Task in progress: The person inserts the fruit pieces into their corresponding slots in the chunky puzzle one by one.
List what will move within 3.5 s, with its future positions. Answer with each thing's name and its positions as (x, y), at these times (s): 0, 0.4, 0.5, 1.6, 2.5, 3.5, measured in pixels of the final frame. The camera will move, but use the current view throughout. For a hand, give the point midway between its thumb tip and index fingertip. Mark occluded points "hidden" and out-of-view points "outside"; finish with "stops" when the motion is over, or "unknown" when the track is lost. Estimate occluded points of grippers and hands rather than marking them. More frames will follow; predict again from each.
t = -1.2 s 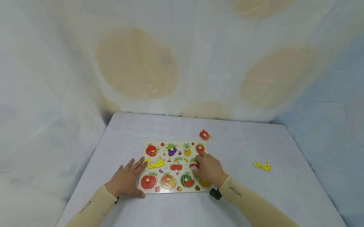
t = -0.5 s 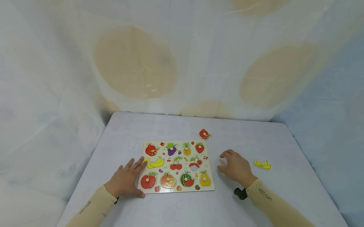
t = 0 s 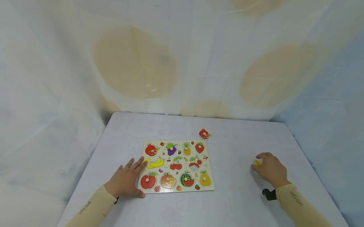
yellow banana puzzle piece: (260, 164) (262, 164) (262, 164) (261, 164) (243, 158) (178, 158)
right hand: (255, 163) (262, 166) (262, 167) (264, 166) (244, 159) (179, 157)

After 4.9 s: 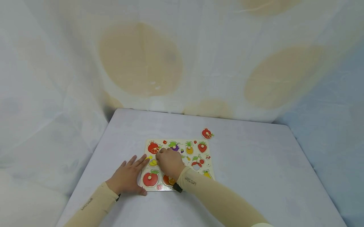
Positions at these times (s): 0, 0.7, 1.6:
right hand: (158, 161) (158, 161) (164, 156)

